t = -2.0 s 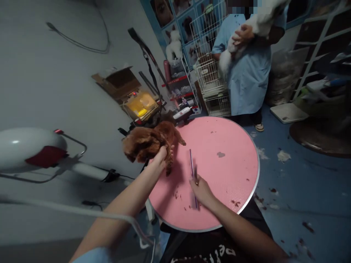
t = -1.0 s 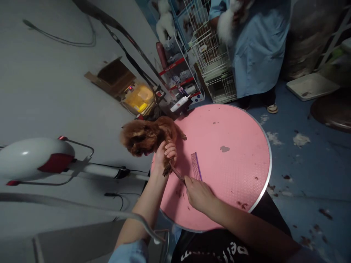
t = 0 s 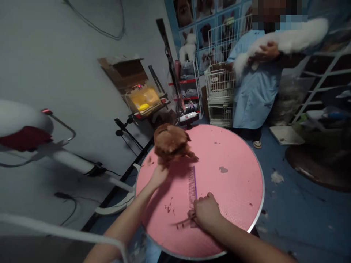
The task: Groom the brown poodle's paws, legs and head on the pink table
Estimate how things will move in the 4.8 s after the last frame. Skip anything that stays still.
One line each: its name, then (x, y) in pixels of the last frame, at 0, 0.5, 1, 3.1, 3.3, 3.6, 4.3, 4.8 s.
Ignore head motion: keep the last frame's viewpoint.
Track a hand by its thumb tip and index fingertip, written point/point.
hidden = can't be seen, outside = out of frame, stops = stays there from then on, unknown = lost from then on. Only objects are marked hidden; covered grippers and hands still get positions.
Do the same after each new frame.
brown poodle: (173, 141) (181, 143) hidden hidden (184, 142) (185, 143) (188, 145) (188, 143)
purple-spined metal comb: (192, 196) (203, 188) (176, 196) (192, 199) stops
curved grooming scissors: (186, 220) (205, 202) (180, 223) hidden hidden (191, 203) (170, 198) (171, 195)
right hand: (196, 211)/(198, 211) (218, 212)/(215, 207) (190, 217)/(190, 216) unknown

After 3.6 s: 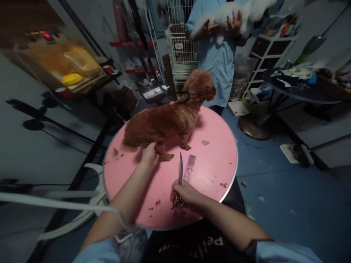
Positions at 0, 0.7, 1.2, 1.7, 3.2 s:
curved grooming scissors: (180, 180) (157, 184) (156, 181) (180, 179) (177, 152)
right hand: (171, 188)/(172, 190) (139, 202)/(148, 189) (139, 198)/(147, 186) (170, 194)/(174, 179) (183, 145)/(182, 147)

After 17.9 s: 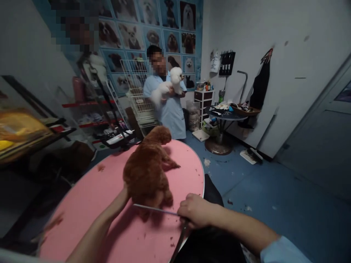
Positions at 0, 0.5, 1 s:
brown poodle: hidden (160, 161) (163, 152)
purple-spined metal comb: (159, 210) (180, 222) (181, 200)
curved grooming scissors: (183, 237) (193, 232) (190, 213)
right hand: (182, 226)/(181, 222) (201, 215)/(200, 214) (203, 210)/(202, 209)

